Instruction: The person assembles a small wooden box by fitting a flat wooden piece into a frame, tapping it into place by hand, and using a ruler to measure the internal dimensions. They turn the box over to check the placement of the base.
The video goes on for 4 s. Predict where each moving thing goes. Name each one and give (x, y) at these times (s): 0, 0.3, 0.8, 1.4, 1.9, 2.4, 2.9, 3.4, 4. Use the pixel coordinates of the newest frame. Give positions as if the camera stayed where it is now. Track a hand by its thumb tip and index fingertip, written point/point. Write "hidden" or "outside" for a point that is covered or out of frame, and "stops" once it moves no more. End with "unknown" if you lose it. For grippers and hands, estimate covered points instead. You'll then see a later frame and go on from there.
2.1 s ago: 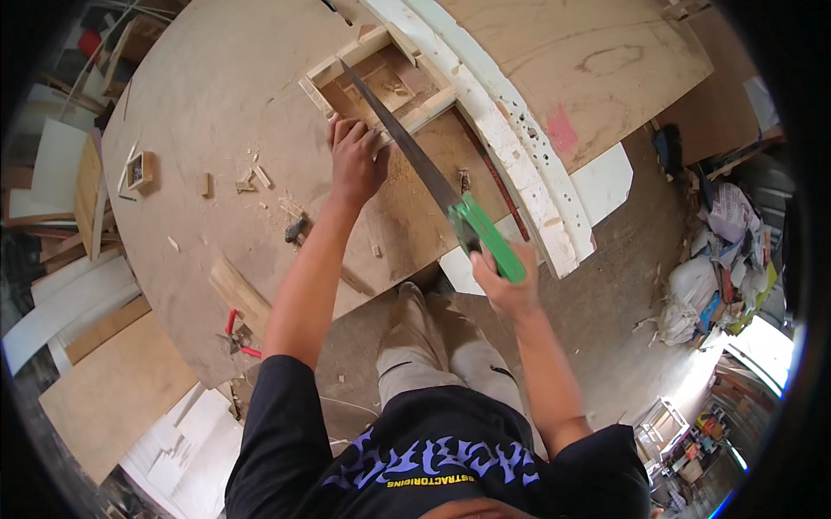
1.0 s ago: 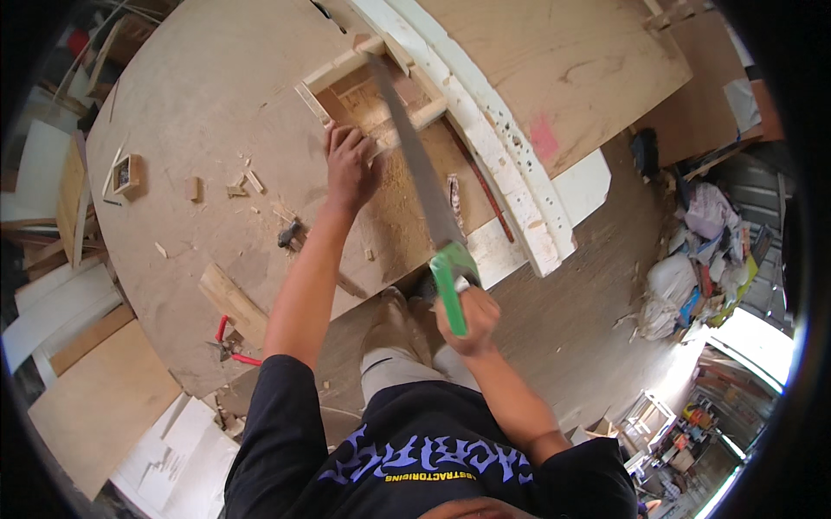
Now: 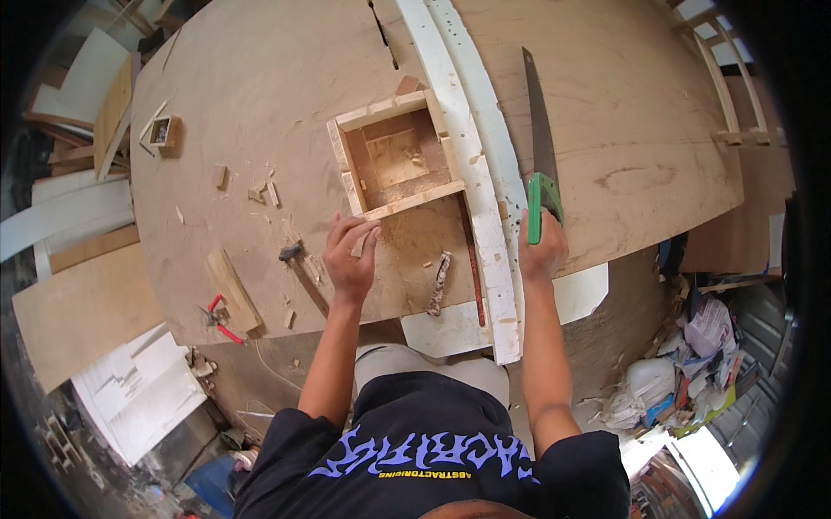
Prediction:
mottled brown and white sandpaper: (439, 283) (439, 283) (440, 271) (359, 347) (421, 383) (396, 400) (306, 384) (242, 385) (253, 394)
left hand: (375, 230)/(375, 224) (382, 231)/(382, 220) (385, 254)/(388, 244) (381, 323)/(392, 300) (420, 358)/(412, 335) (384, 369)/(388, 356) (314, 352)/(322, 343) (285, 366)/(274, 335) (269, 365)/(274, 326)
right hand: (526, 216)/(535, 211) (520, 236)/(534, 223) (435, 273)/(452, 262) (395, 310)/(410, 289) (431, 353)/(443, 297) (409, 371)/(407, 308) (325, 355)/(323, 314) (280, 361)/(283, 327) (292, 354)/(304, 353)

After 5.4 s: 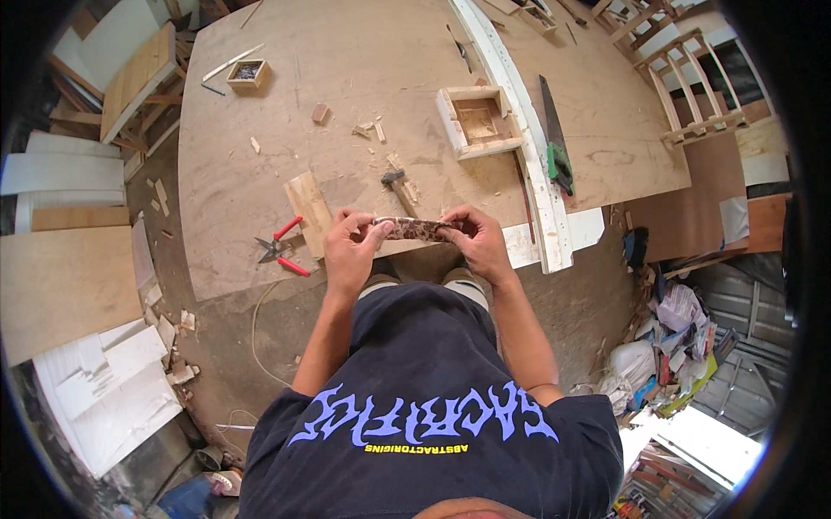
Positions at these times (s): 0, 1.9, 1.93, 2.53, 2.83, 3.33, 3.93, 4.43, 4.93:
mottled brown and white sandpaper: (414, 230) (418, 238) (420, 236) (493, 244) (517, 250) (536, 252) (536, 226) stops
left hand: (385, 225)/(377, 222) (384, 226)/(378, 212) (388, 227)/(381, 212) (478, 247)/(477, 233) (512, 253)/(509, 239) (519, 271)/(518, 267) (525, 242)/(525, 237) (534, 243)/(539, 236) (532, 239)/(539, 232)
right hand: (440, 228)/(442, 223) (443, 246)/(437, 239) (446, 248)/(441, 240) (513, 251)/(511, 242) (538, 255)/(536, 246) (547, 257)/(547, 251) (552, 240)/(551, 234) stops

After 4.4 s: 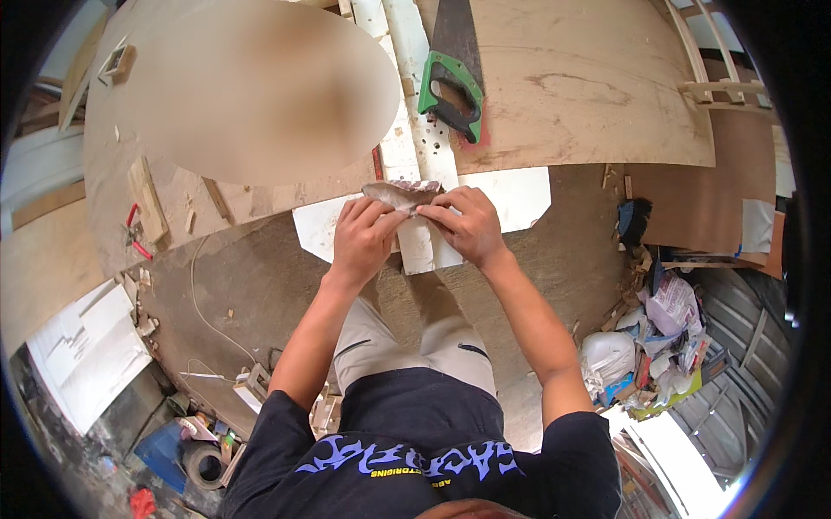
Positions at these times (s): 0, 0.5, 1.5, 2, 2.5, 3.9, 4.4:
mottled brown and white sandpaper: (403, 196) (408, 189) (404, 187) (404, 187) (403, 184) (398, 180) (401, 177)
left hand: (396, 223)/(402, 212) (392, 216)/(402, 207) (393, 217)/(395, 209) (389, 213)/(394, 206) (393, 213)/(395, 204) (400, 204)/(402, 199) (396, 193)/(395, 189)
right hand: (433, 219)/(425, 209) (438, 215)/(438, 208) (427, 213)/(427, 205) (425, 214)/(427, 204) (429, 211)/(429, 203) (420, 201)/(420, 191) (421, 194)/(418, 184)

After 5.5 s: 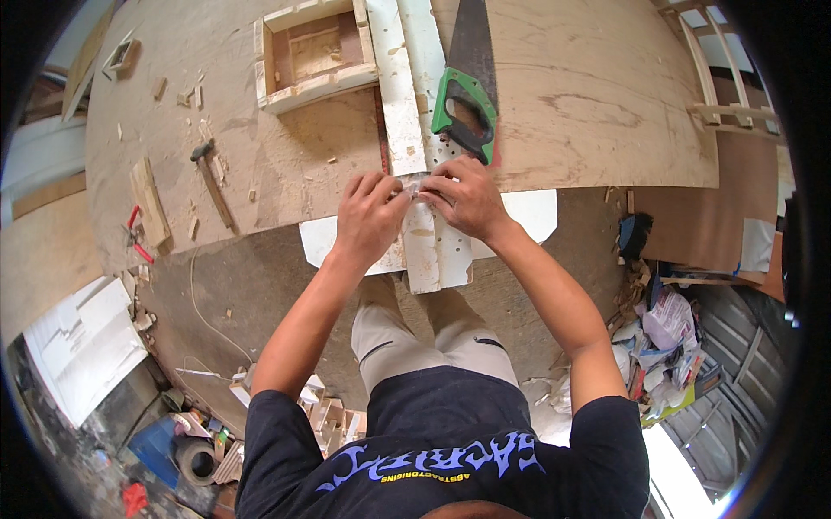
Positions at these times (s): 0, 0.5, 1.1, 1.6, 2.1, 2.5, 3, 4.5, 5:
mottled brown and white sandpaper: (412, 186) (414, 181) (417, 187) (369, 256) (234, 274) (193, 296) (206, 329) (227, 297) (230, 279)
left hand: (407, 202)/(408, 196) (402, 190)/(403, 182) (398, 195)/(397, 189) (370, 272)/(357, 239) (234, 287)/(228, 267) (189, 304)/(182, 291) (178, 301)/(170, 275) (212, 270)/(207, 251) (206, 239)/(194, 230)
right hand: (426, 201)/(429, 189) (420, 185)/(428, 174) (424, 193)/(433, 182) (413, 259)/(411, 253) (241, 292)/(242, 259) (206, 304)/(211, 289) (205, 320)/(210, 301) (222, 304)/(228, 276) (247, 314)/(250, 288)

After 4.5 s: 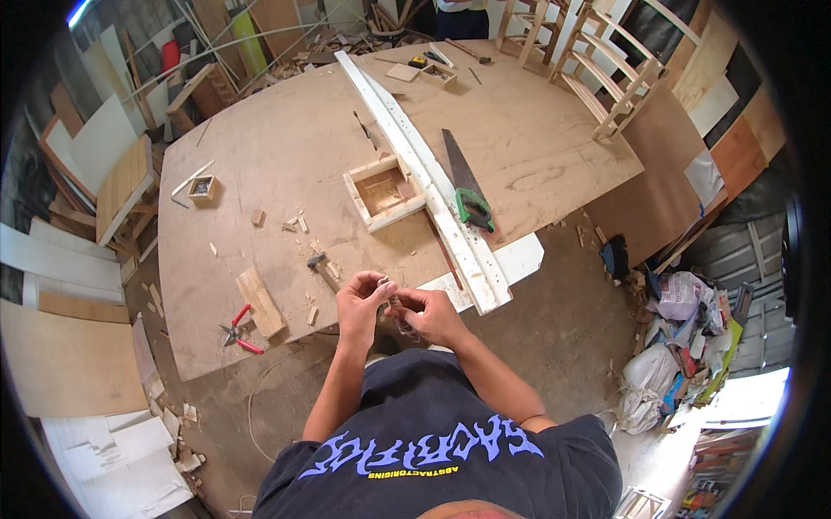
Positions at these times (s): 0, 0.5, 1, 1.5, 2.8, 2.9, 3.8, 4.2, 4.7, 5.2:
mottled brown and white sandpaper: (395, 306) (391, 300) (458, 287) (497, 272) (456, 278) (447, 275) (389, 223) stops
left hand: (390, 285)/(383, 277) (379, 274)/(368, 271) (454, 268)/(446, 261) (495, 300)/(488, 295) (451, 304)/(448, 305) (443, 300)/(441, 301) (378, 213)/(382, 208) (385, 200)/(383, 203) (387, 198)/(384, 201) (387, 193)/(384, 195)
right hand: (392, 311)/(389, 300) (404, 321)/(399, 311) (457, 281)/(453, 280) (499, 259)/(497, 261) (460, 258)/(452, 260) (449, 254)/(438, 256) (389, 223)/(391, 217) (394, 236)/(388, 217) stops

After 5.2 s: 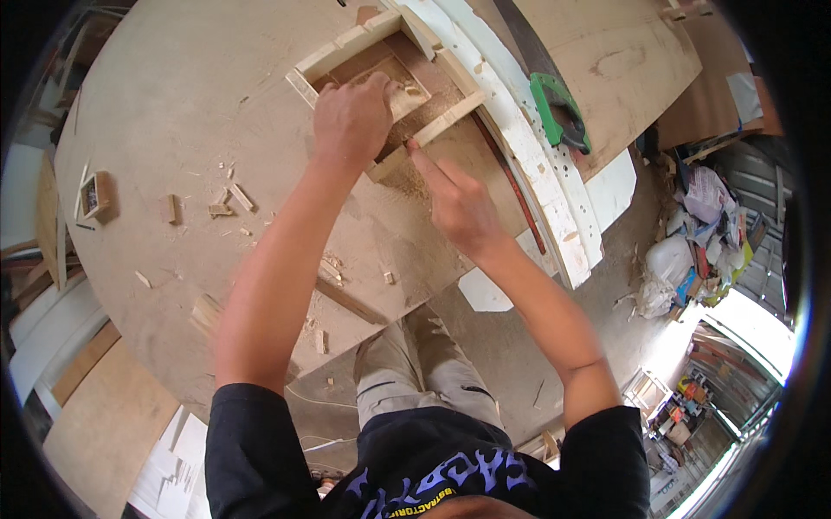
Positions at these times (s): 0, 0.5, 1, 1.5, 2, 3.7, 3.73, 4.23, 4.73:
mottled brown and white sandpaper: (409, 144) (407, 139) (397, 130) (396, 128) (393, 127) (405, 138) (407, 141) (399, 133) (397, 133)

